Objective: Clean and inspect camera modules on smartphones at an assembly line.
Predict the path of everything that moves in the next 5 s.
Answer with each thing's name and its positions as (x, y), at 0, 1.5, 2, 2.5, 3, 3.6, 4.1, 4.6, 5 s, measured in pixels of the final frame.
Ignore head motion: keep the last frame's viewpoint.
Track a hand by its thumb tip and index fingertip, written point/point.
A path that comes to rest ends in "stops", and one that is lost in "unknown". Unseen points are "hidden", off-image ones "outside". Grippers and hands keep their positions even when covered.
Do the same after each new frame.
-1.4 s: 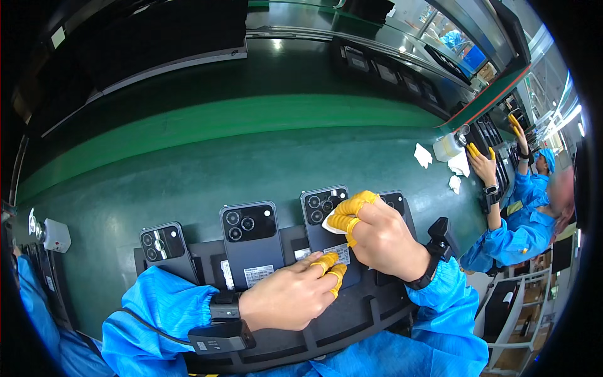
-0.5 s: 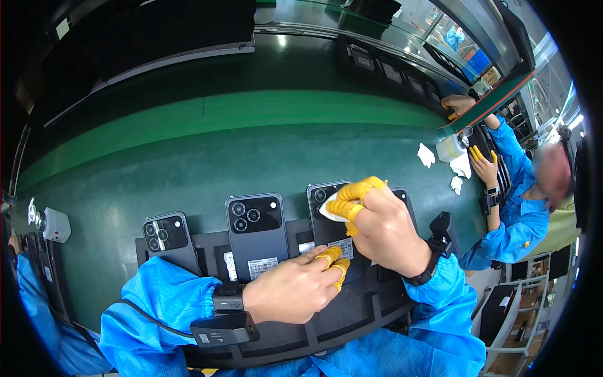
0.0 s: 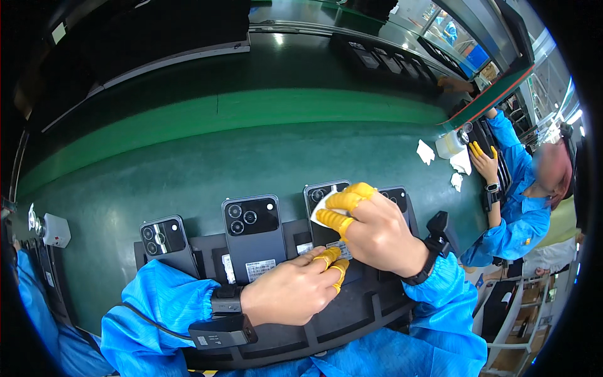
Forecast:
white cleaning wipe: (322, 209) (343, 202) (340, 182) (347, 189) (348, 190) (337, 194) (336, 176) (340, 167) (338, 194)
left hand: (321, 297)/(328, 284) (326, 291)/(335, 275) (328, 292)/(344, 272) (327, 292)/(342, 273) (327, 291)/(341, 271) (329, 289)/(334, 274) stops
right hand: (338, 232)/(327, 214) (357, 233)/(352, 219) (355, 214)/(339, 193) (359, 221)/(354, 203) (361, 223)/(356, 203) (354, 226)/(344, 201) (346, 210)/(344, 193) (354, 190)/(350, 176) (351, 230)/(346, 211)

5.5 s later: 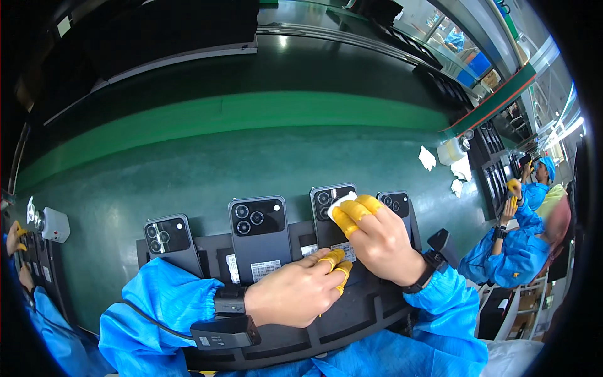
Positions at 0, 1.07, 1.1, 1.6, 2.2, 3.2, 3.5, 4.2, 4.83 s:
white cleaning wipe: (339, 204) (367, 212) (373, 212) (367, 199) (285, 203) (297, 195) (296, 214) (290, 208) (282, 211)
left hand: (321, 302)/(329, 286) (319, 299)/(334, 282) (318, 299)/(338, 280) (327, 295)/(332, 285) (298, 312)/(321, 284) (289, 314)/(311, 283) (289, 312)/(307, 285) (285, 314)/(306, 285) (280, 317)/(306, 287)
right hand: (351, 242)/(338, 216) (378, 234)/(370, 224) (386, 230)/(378, 221) (383, 214)/(377, 204) (305, 229)/(290, 211) (317, 234)/(298, 211) (322, 250)/(304, 230) (310, 227)/(298, 212) (307, 228)/(293, 211)

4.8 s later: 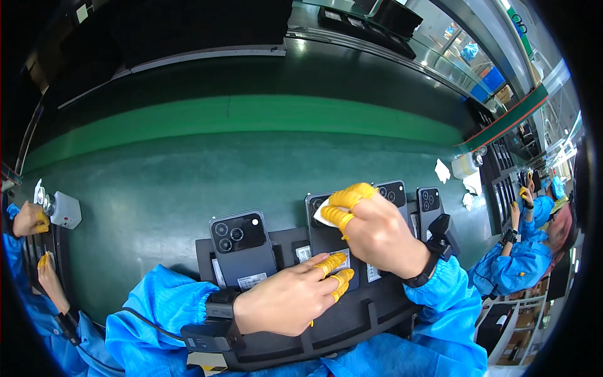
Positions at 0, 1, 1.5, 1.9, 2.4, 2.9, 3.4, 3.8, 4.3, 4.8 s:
white cleaning wipe: (324, 213) (335, 204) (339, 176) (327, 211) (345, 231) (353, 225) (338, 225) (340, 202) (352, 220) (354, 228)
right hand: (345, 229)/(335, 213) (355, 220)/(348, 210) (355, 188)/(347, 179) (347, 231)/(336, 214) (373, 244)/(359, 236) (370, 243)/(362, 230) (356, 243)/(347, 229) (364, 215)/(348, 203) (377, 236)/(364, 223) (375, 243)/(363, 232)

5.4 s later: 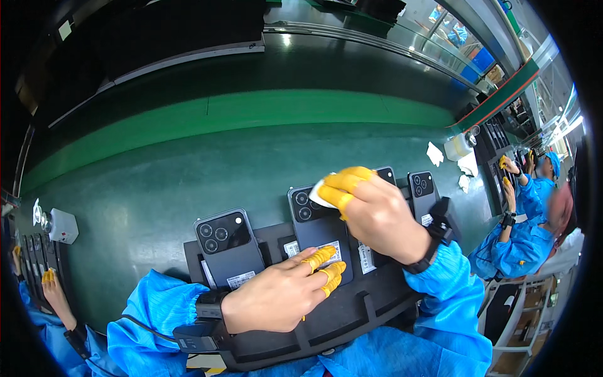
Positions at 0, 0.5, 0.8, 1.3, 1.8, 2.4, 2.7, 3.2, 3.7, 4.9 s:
white cleaning wipe: (320, 193) (331, 204) (345, 246) (369, 209) (329, 216) (273, 212) (300, 217) (297, 226) (290, 203) (281, 200)
left hand: (304, 305)/(329, 283) (307, 306)/(324, 288) (306, 304)/(322, 288) (319, 291)/(334, 276) (297, 301)/(309, 277) (304, 303)/(308, 284) (303, 304)/(305, 285) (304, 302)/(307, 286) (308, 299)/(306, 283) (303, 303)/(301, 286)
right hand: (342, 210)/(336, 201) (350, 230)/(350, 224) (364, 272)/(355, 253) (388, 226)/(379, 211) (359, 236)/(335, 218) (307, 241)/(285, 223) (327, 246)/(307, 229) (329, 256)/(305, 239) (317, 220)/(302, 205) (308, 212)/(289, 198)

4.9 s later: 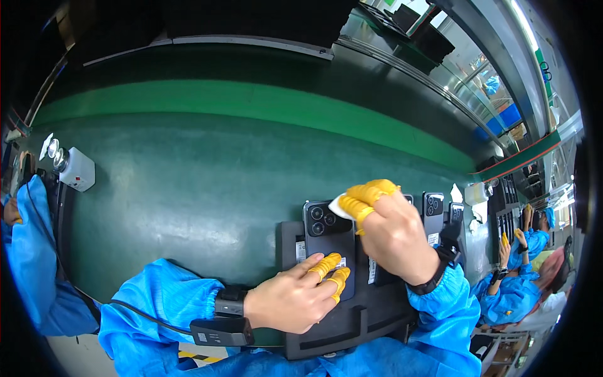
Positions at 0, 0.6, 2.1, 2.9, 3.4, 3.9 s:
white cleaning wipe: (339, 205) (306, 220) (319, 198) (303, 223) (326, 213) (330, 231)
right hand: (360, 222)/(349, 205) (323, 252)/(312, 229) (332, 229)/(321, 208) (322, 251)/(309, 228) (341, 233)/(335, 215) (346, 251)/(333, 233)

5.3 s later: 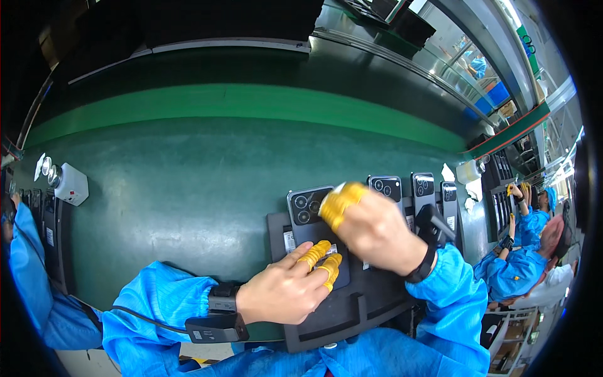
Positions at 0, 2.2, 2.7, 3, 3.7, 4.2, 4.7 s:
white cleaning wipe: (334, 194) (476, 213) (469, 213) stops
black tray of four smartphones: (387, 270) (428, 275) (406, 257) (402, 252) (448, 295) stops
left hand: (318, 296)/(323, 279) (295, 333)/(323, 322) (289, 325)/(297, 305) (251, 308)/(253, 279) (435, 295)/(410, 280) (408, 342)/(445, 316) (402, 336)/(463, 292)
right hand: (341, 234)/(338, 222) (469, 222)/(467, 211) (448, 228)/(451, 229) (433, 234)/(438, 233) (306, 294)/(311, 290) (318, 289)/(317, 275) (365, 245)/(367, 236)

